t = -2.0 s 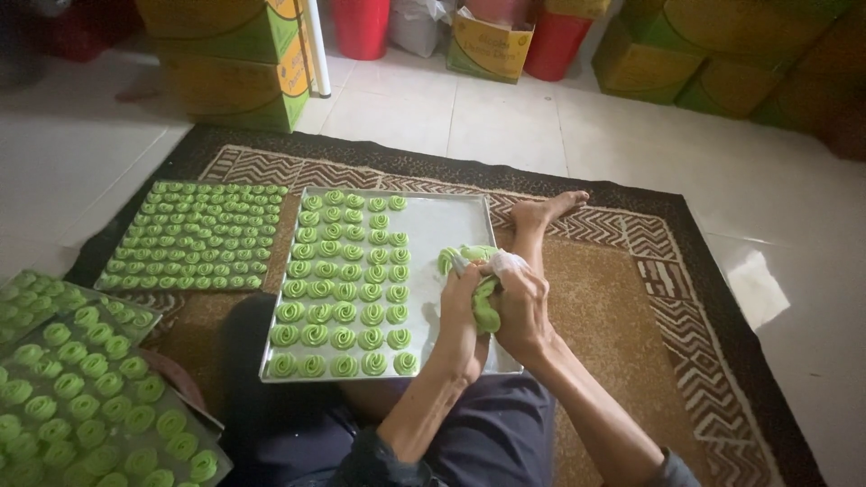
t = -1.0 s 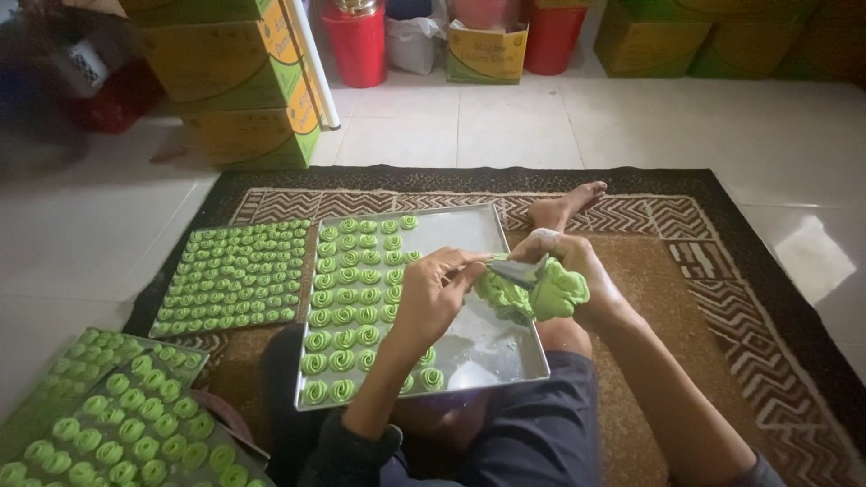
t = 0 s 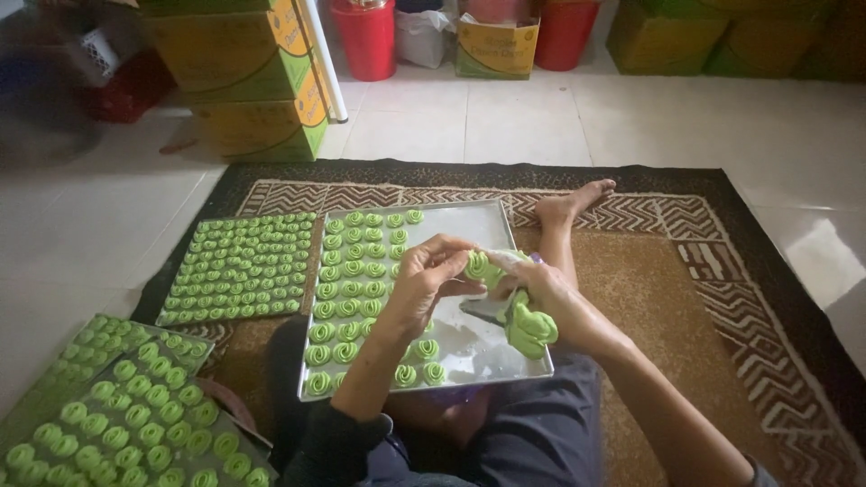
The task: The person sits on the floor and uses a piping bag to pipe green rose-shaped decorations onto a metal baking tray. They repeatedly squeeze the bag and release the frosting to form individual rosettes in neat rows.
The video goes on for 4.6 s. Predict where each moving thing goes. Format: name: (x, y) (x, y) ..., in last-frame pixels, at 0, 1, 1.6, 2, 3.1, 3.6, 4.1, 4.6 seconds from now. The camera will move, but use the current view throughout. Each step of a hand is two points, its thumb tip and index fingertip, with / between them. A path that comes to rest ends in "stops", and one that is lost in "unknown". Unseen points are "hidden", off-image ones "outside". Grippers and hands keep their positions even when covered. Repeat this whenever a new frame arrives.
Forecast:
piping bag of green dough with metal nozzle: (521, 319) (546, 304) (534, 306) (522, 290) (441, 305) (441, 304) (456, 314) (446, 318)
green dough rosette: (479, 265) (421, 238) (409, 240) stops
left hand: (468, 255)/(474, 247) (426, 235)/(429, 230) (403, 236)/(424, 215) (469, 236)/(472, 215) (419, 270)/(430, 271) (411, 275)/(426, 275) (460, 283)/(463, 269) (437, 278)/(446, 274)
right hand: (510, 262)/(495, 242) (522, 263)/(502, 226) (528, 274)/(522, 239) (515, 282)/(513, 255) (472, 327)/(444, 257) (441, 328)/(429, 302) (470, 310)/(466, 291) (451, 373)/(437, 292)

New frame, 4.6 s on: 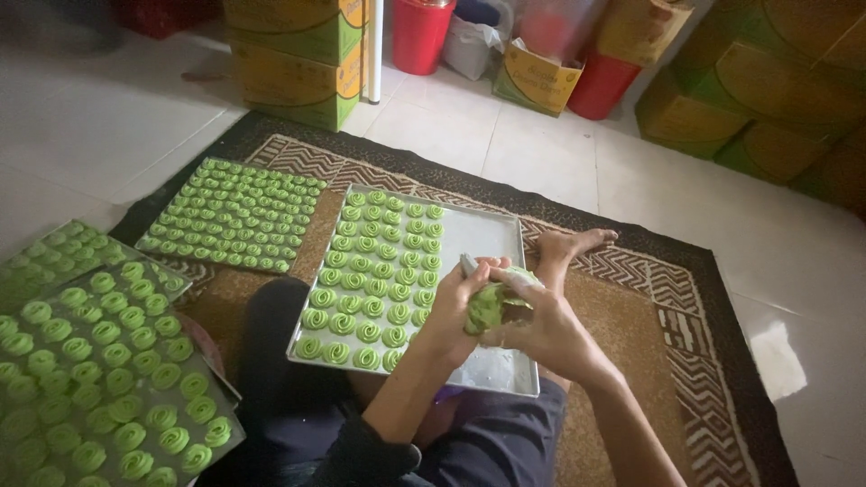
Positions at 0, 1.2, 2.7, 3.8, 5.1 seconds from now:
piping bag of green dough with metal nozzle: (487, 300) (506, 297) (566, 298) (527, 325) (542, 316)
green dough rosette: hidden (483, 248) (550, 263) (516, 263) (466, 356)
left hand: (486, 262)/(493, 262) (509, 271)/(513, 272) (513, 274)/(519, 256) (475, 250)/(477, 252) (457, 355)/(460, 350)
right hand: (484, 351)/(487, 274) (508, 294)/(511, 280) (549, 297)/(548, 271) (514, 311)/(501, 301) (551, 312)/(510, 277)

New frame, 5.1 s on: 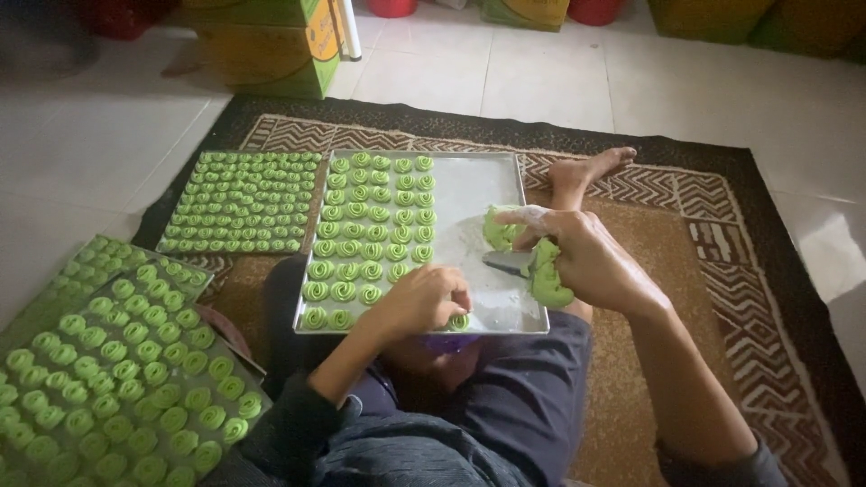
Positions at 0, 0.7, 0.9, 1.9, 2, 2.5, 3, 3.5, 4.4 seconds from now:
piping bag of green dough with metal nozzle: (536, 266) (530, 239) (514, 249) (466, 236) (467, 236) (474, 237) (470, 244) (482, 251) (494, 252)
left hand: (462, 316)/(464, 310) (504, 214)/(531, 212) (508, 213)/(521, 218) (445, 196)/(458, 199) (448, 206)/(454, 212) (429, 202)/(450, 208) (479, 212)/(482, 201) (483, 213)/(491, 210) (491, 220)/(498, 227)
right hand: (545, 260)/(496, 230) (535, 228)/(524, 212) (522, 246)/(519, 223) (474, 271)/(472, 190) (473, 261)/(482, 195) (452, 266)/(439, 257) (476, 253)/(474, 227) (490, 234)/(488, 226) (505, 236)/(506, 235)

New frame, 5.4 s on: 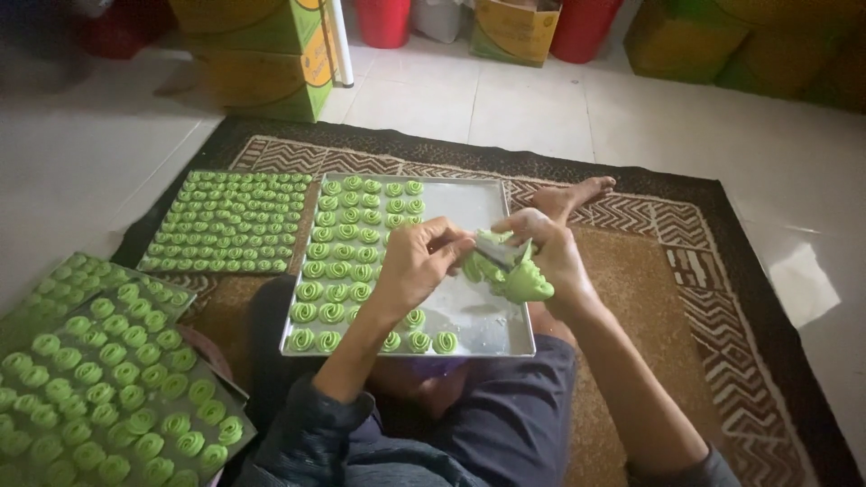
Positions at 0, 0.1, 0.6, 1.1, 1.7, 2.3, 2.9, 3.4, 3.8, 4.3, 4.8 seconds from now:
piping bag of green dough with metal nozzle: (516, 271) (508, 269) (487, 297) (496, 305) (509, 289) (509, 272) (477, 273) (460, 265) (448, 261) (441, 265) (455, 272)
green dough rosette: (476, 241) (466, 236) (435, 231) (454, 259) (431, 319) stops
left hand: (472, 243)/(472, 246) (465, 234)/(465, 237) (417, 214)/(419, 221) (453, 242)/(458, 243) (437, 317)/(436, 316) (450, 303)/(463, 274) (481, 242)/(486, 257) (453, 227)/(460, 225) (413, 229)/(437, 229) (422, 219)/(442, 218) (463, 239)/(468, 229)
right hand: (498, 259)/(490, 225) (489, 262)/(495, 210) (473, 281)/(451, 237) (493, 301)/(459, 283) (498, 280)/(476, 268) (514, 263)/(491, 241) (484, 262)/(490, 251) (480, 273)/(461, 222) (468, 268)/(457, 218) (446, 274)/(440, 245) (484, 276)/(469, 240)

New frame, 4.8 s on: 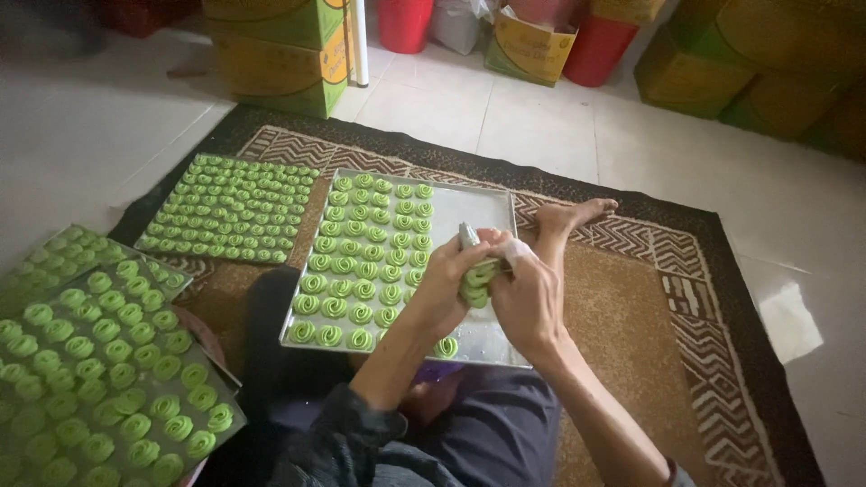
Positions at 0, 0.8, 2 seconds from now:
left hand: (491, 243)/(495, 234) (486, 240)/(491, 238) (498, 246)/(500, 251)
right hand: (504, 281)/(493, 245) (497, 266)/(487, 250) (494, 261)/(500, 261)

